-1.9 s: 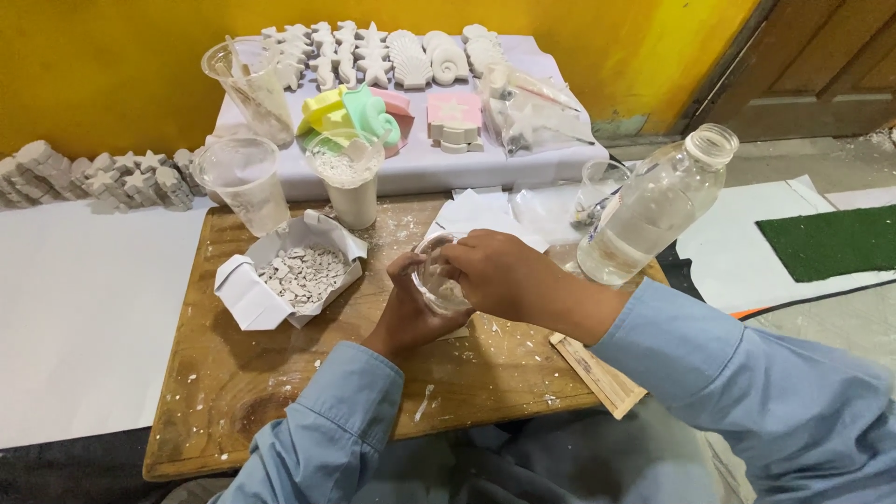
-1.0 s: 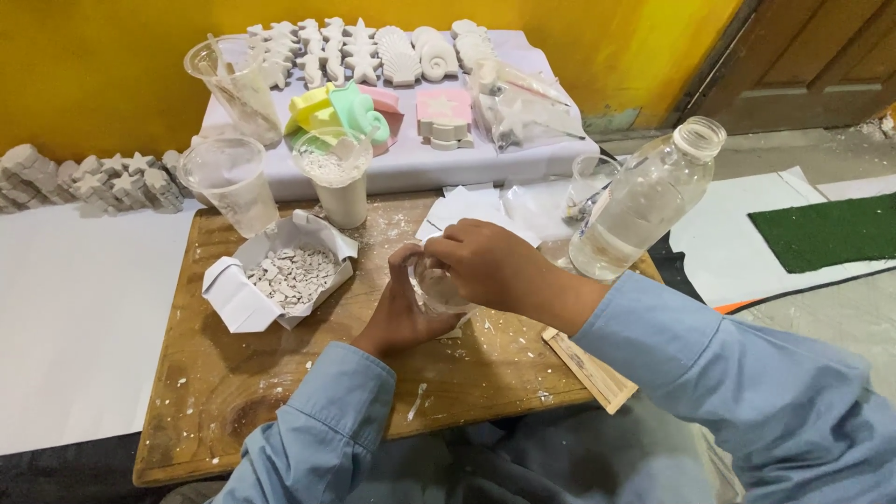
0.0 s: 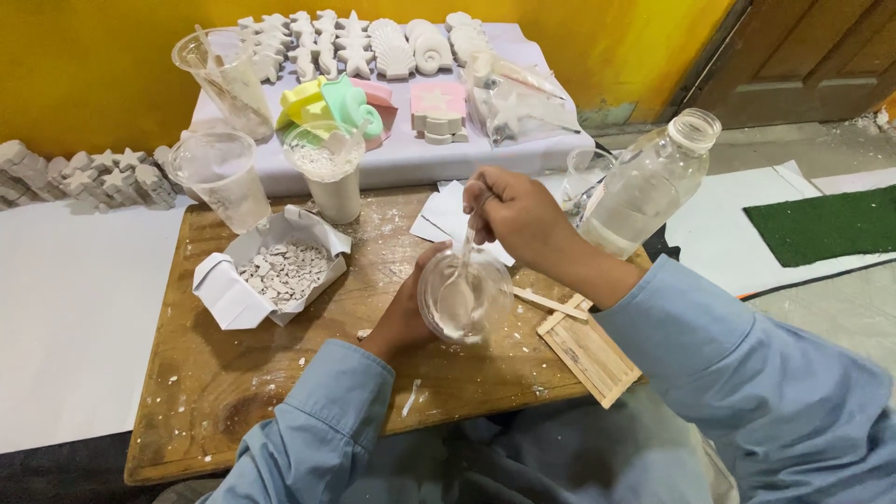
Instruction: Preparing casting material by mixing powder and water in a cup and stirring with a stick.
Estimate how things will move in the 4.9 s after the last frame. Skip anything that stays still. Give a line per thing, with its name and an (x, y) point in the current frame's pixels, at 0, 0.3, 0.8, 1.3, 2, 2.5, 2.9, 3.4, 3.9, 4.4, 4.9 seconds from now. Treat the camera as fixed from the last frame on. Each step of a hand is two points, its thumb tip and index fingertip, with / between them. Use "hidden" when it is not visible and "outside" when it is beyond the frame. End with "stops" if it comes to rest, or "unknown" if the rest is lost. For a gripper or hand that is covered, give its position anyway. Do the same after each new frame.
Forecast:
clear plastic mixing cup with paste: (463, 295) (455, 272) (450, 272) (448, 277) (451, 275) (430, 267) (434, 267) (433, 285) (449, 306) (455, 304) (458, 305)
paste-coated plastic stirring spoon: (463, 266) (454, 260) (447, 265) (451, 275) (453, 270) (449, 246) (449, 250) (437, 279) (450, 299) (456, 296) (466, 305)
left hand: (473, 328)/(447, 241) (470, 314)/(438, 239) (465, 311)/(439, 239) (460, 322)/(453, 251) (458, 325)/(459, 261) (464, 301)/(409, 231) (460, 300)/(413, 250) (465, 316)/(419, 263) (474, 336)/(435, 296) stops
right hand: (470, 185)/(467, 216) (464, 195)/(459, 218) (463, 221)/(449, 234) (456, 238)/(436, 253) (457, 226)/(441, 231) (471, 181)/(463, 202) (464, 200)/(446, 208) (440, 270)/(444, 272) (455, 304)/(457, 305) (463, 313)/(461, 306) (476, 323)/(474, 323)

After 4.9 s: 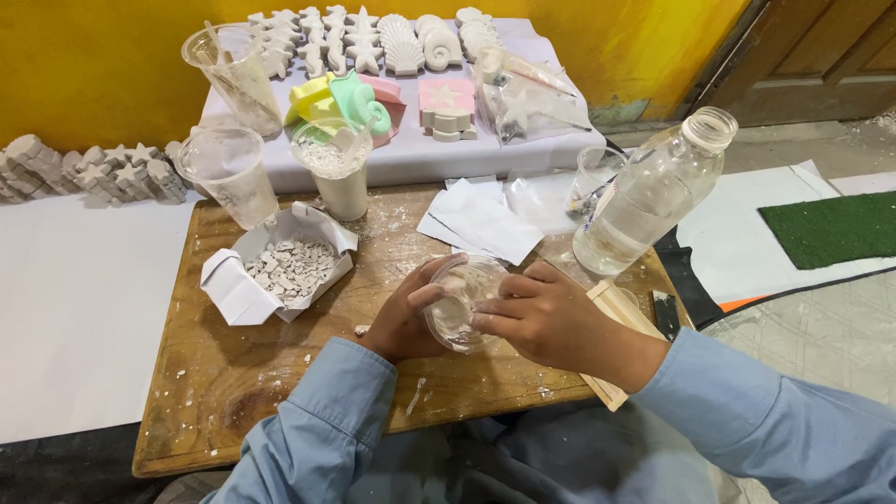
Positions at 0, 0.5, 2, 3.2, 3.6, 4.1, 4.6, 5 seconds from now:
clear plastic mixing cup with paste: (463, 304) (453, 298) (419, 246) (394, 222) stops
paste-coated plastic stirring spoon: (472, 304) (453, 299) (442, 222) (416, 211) (414, 198) (415, 200) (414, 201) (408, 192)
clear plastic powder spoon: (342, 140) (342, 140) (349, 130) (434, 161) (374, 99) (357, 129) (367, 122) (386, 105)
left hand: (478, 330)/(445, 296) (476, 327)/(441, 290) (446, 274)/(368, 222) (435, 251)/(340, 206) (434, 253)/(349, 207) (430, 255)/(345, 201) (427, 256)/(343, 198) (428, 249)/(337, 201)
right hand: (481, 323)/(479, 323) (456, 318)/(459, 322) (364, 86)/(364, 115) (461, 124)/(459, 151) (409, 67)/(403, 81) (376, 90)/(376, 123) (395, 93)/(384, 110) (438, 83)/(430, 89)

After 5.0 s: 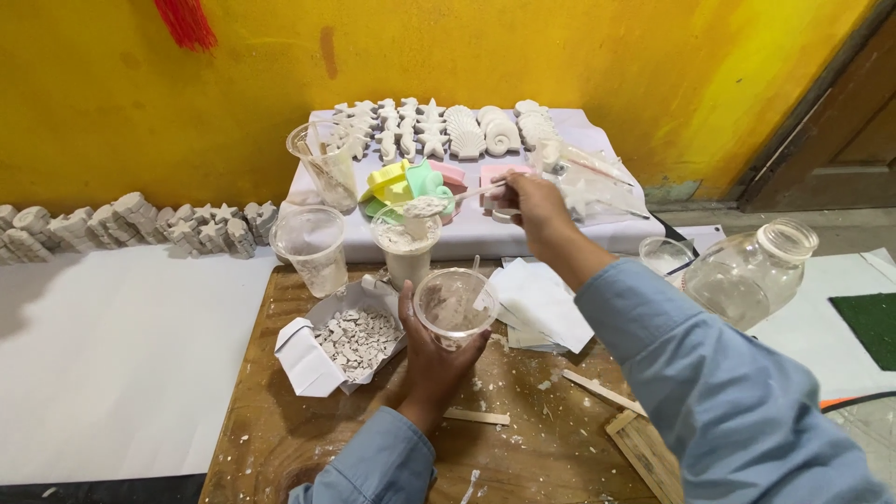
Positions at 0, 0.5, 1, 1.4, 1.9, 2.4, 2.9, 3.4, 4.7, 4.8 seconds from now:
clear plastic mixing cup with paste: (455, 305) (453, 307) (452, 309) (454, 309) (454, 308) (454, 307) (453, 308) (451, 308) (499, 359) (495, 359)
paste-coated plastic stirring spoon: (472, 279) (470, 284) (466, 286) (469, 285) (470, 283) (470, 281) (471, 285) (466, 281) (503, 354) (502, 355)
clear plastic powder spoon: (455, 197) (494, 281) (423, 222) (429, 222) (442, 211) (482, 223) (496, 259) (462, 196) (420, 227) (420, 227)
left hand: (488, 335)/(404, 284) (490, 339)/(401, 286) (489, 337)/(403, 284) (485, 339)/(398, 285) (486, 339)/(399, 285) (488, 339)/(401, 287) (486, 338)/(399, 284) (484, 339)/(402, 287) (527, 399)/(486, 344) (522, 387)/(484, 344)
right hand: (503, 179)/(495, 183) (519, 261)/(513, 273) (429, 203)/(427, 221) (451, 194)/(439, 218) (479, 189)/(466, 195) (533, 188)/(520, 196) (527, 214)/(511, 233) (506, 163)/(489, 174) (511, 359)/(510, 357) (513, 363)/(510, 367)

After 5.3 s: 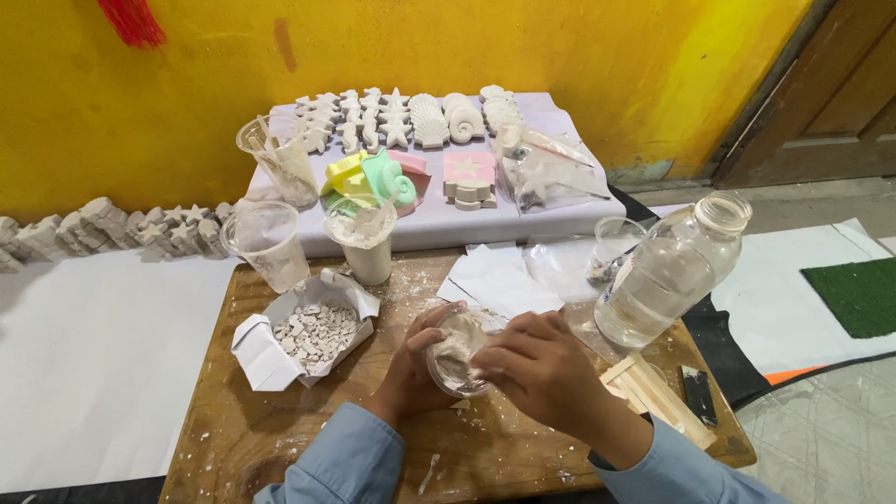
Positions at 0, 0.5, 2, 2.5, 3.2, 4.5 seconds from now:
paste-coated plastic stirring spoon: (466, 360) (471, 339) (474, 325) (466, 333) (468, 339) (469, 344)
left hand: (485, 382)/(444, 341) (493, 378)/(450, 340) (487, 377)/(447, 322) (488, 368)/(451, 322) (484, 366)/(458, 325) (492, 375)/(468, 336)
right hand: (474, 369)/(479, 362) (476, 342)/(480, 338) (497, 335)/(496, 334) (493, 328)/(479, 338) (490, 345)/(478, 351) (475, 355)/(478, 353)

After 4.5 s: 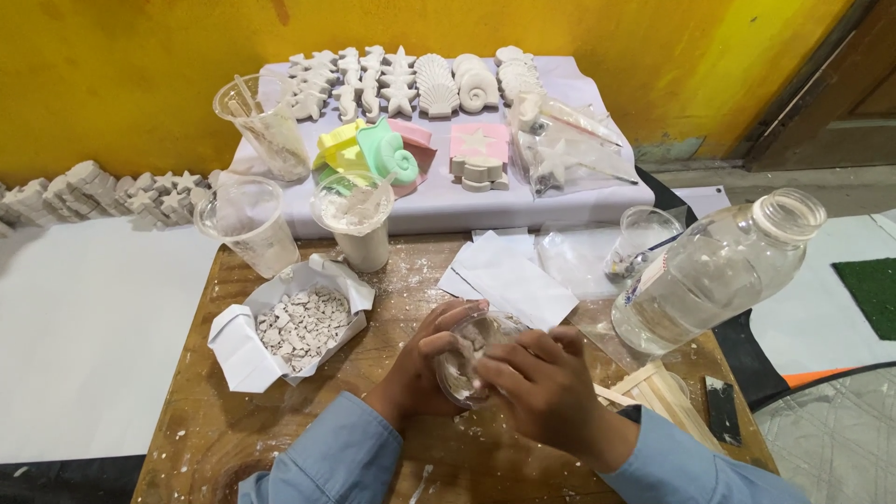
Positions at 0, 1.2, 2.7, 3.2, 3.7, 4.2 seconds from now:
clear plastic mixing cup with paste: (469, 358) (439, 331) (530, 360) (531, 359) (543, 390) (532, 374)
paste-coated plastic stirring spoon: (472, 357) (452, 332) (538, 352) (535, 355) (547, 384) (534, 374)
clear water bottle: (714, 274) (714, 274) (693, 315) (685, 312) (710, 297) (721, 282)
left hand: (496, 388)/(472, 344) (471, 360)/(409, 315) (537, 414)/(517, 314) (538, 413)/(517, 317) (555, 441)/(532, 354) (544, 426)/(513, 336)
right hand: (478, 370)/(481, 368) (500, 375)/(537, 310) (650, 328)/(659, 297) (646, 325)/(660, 282) (667, 304)/(795, 237) (678, 283)/(828, 236)

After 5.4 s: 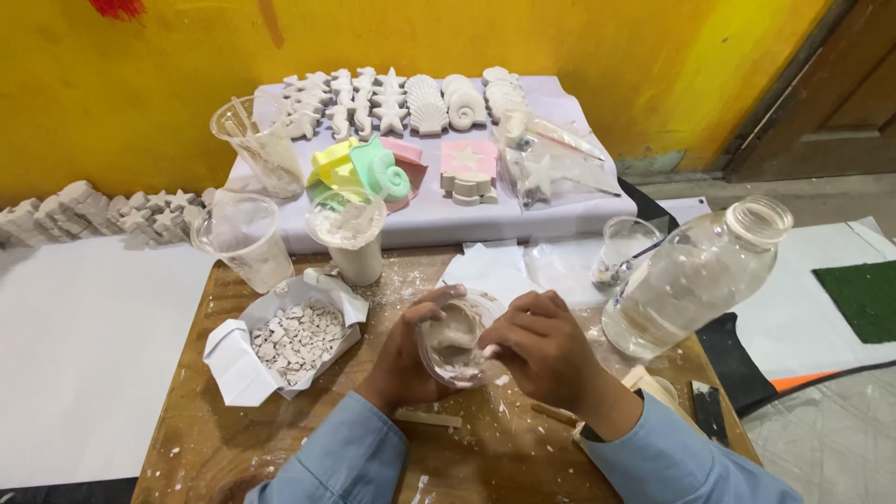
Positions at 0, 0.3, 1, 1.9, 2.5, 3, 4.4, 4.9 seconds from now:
paste-coated plastic stirring spoon: (470, 346) (460, 349) (470, 338) (479, 354) (466, 342) (468, 335) (469, 334) (496, 350)
left hand: (487, 378)/(442, 321) (487, 383)/(450, 321) (492, 383)/(455, 316) stops
right hand: (478, 351)/(480, 344) (498, 342)/(469, 355) (494, 326)/(477, 333) (486, 346)/(487, 344) (498, 336)/(475, 351) (495, 335)/(475, 343) (499, 334)/(475, 344) (480, 348)/(485, 343)

